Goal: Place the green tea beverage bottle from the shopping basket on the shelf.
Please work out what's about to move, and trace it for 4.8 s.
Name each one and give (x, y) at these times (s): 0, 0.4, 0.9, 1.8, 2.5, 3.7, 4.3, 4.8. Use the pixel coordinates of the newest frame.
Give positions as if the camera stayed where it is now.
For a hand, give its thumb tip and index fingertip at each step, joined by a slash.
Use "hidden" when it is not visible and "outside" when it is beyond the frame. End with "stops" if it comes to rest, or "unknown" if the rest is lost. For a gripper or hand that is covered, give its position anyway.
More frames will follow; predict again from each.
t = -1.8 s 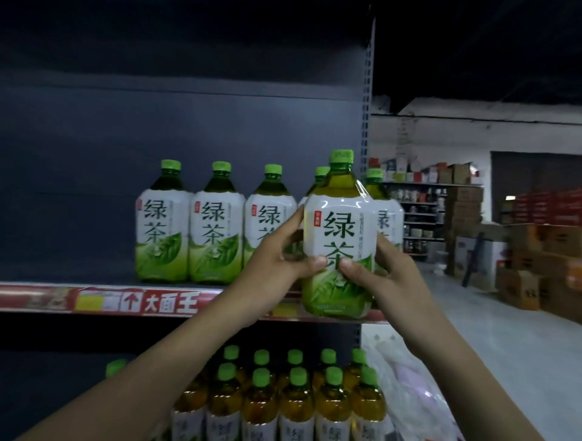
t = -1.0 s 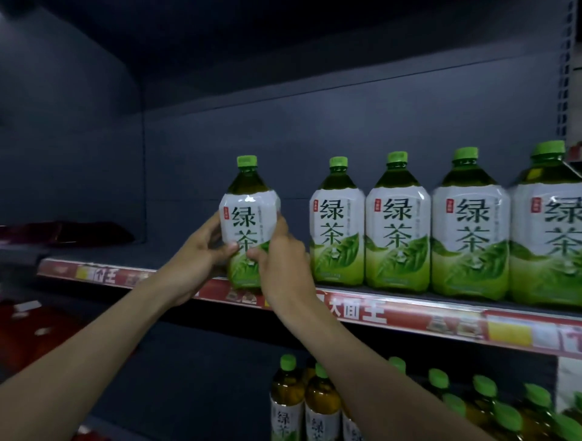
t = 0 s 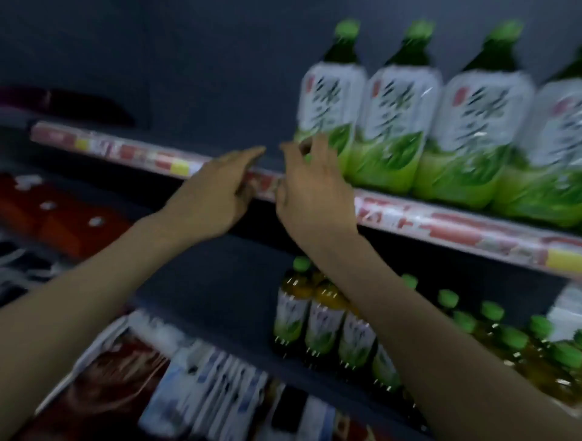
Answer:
large green tea bottle: hidden outside outside outside outside (272, 93) (275, 98) (275, 98)
left hand: (253, 180)/(258, 144) outside outside outside (32, 261)/(18, 177) (258, 112)/(255, 91) (191, 191)/(197, 152) outside
right hand: (285, 188)/(285, 150) (20, 438)/(27, 423) outside outside (36, 256)/(70, 202) (283, 139)/(294, 75) (223, 192)/(220, 140) outside

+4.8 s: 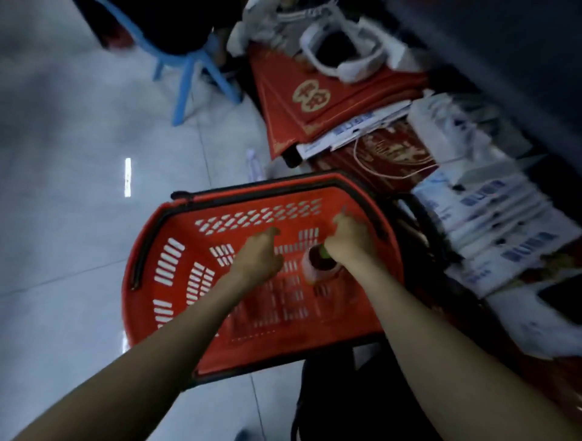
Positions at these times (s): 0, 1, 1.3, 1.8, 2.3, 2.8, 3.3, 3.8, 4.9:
large green tea bottle: (319, 264) (318, 261) (299, 229) outside hidden hidden hidden hidden hidden
left hand: (278, 258)/(276, 232) (316, 284)/(306, 253) (298, 246)/(294, 225) outside unknown
right hand: (329, 241)/(331, 228) (334, 260)/(332, 249) (301, 252)/(306, 192) (441, 48)/outside unknown

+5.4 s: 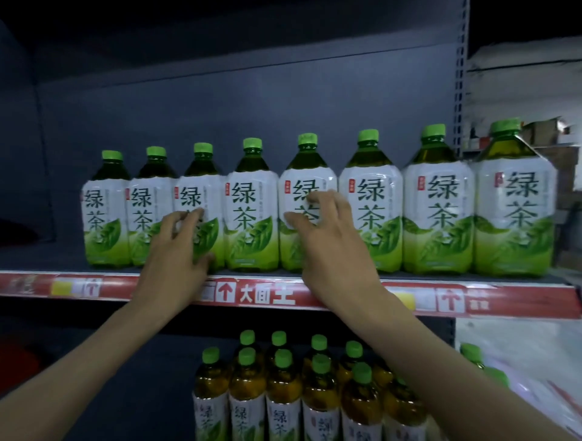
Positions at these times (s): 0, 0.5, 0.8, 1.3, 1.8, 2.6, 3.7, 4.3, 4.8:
left hand: (210, 253)/(200, 209) (262, 252)/(246, 204) (274, 251)/(253, 204) (357, 265)/(371, 207) (402, 325)/(398, 294) outside outside outside/(269, 427) outside/(269, 428)
right hand: (320, 259)/(294, 211) (375, 253)/(368, 200) (418, 247)/(429, 197) (495, 240)/(489, 207) outside outside outside outside/(330, 430) outside/(325, 426)

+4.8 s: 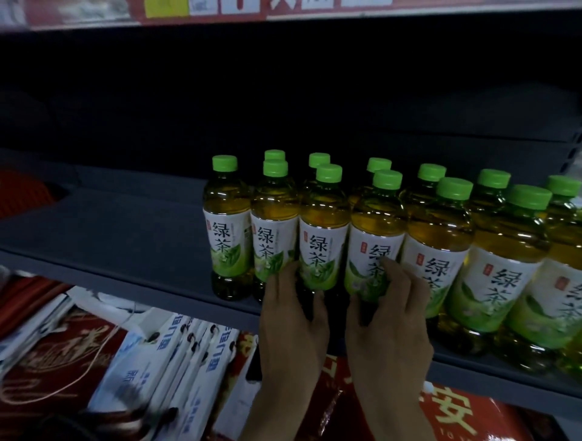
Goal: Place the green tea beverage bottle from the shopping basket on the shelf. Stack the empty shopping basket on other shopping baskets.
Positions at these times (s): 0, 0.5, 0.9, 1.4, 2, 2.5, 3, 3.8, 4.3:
left hand: (318, 289)/(302, 258) (248, 278)/(225, 238) (244, 277)/(220, 234) (249, 275)/(225, 237) (250, 272)/(226, 240) (247, 273)/(223, 238) (207, 291)/(207, 256) unknown
right hand: (349, 298)/(380, 261) (307, 300)/(327, 256) (304, 293)/(327, 253) (348, 290)/(374, 263) (570, 349)/outside (562, 352)/outside outside outside outside

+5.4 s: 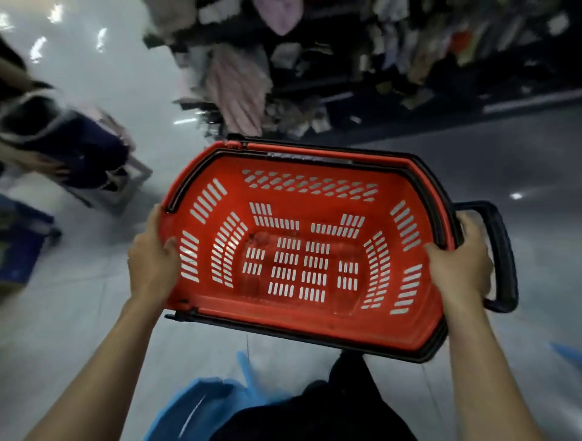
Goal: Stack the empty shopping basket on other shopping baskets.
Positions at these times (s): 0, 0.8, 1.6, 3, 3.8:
red shopping basket: (305, 247) (23, 301) outside outside outside
left hand: (170, 241)/(159, 204) outside outside outside outside
right hand: (435, 238)/(456, 213) (76, 192)/(71, 167) outside outside outside

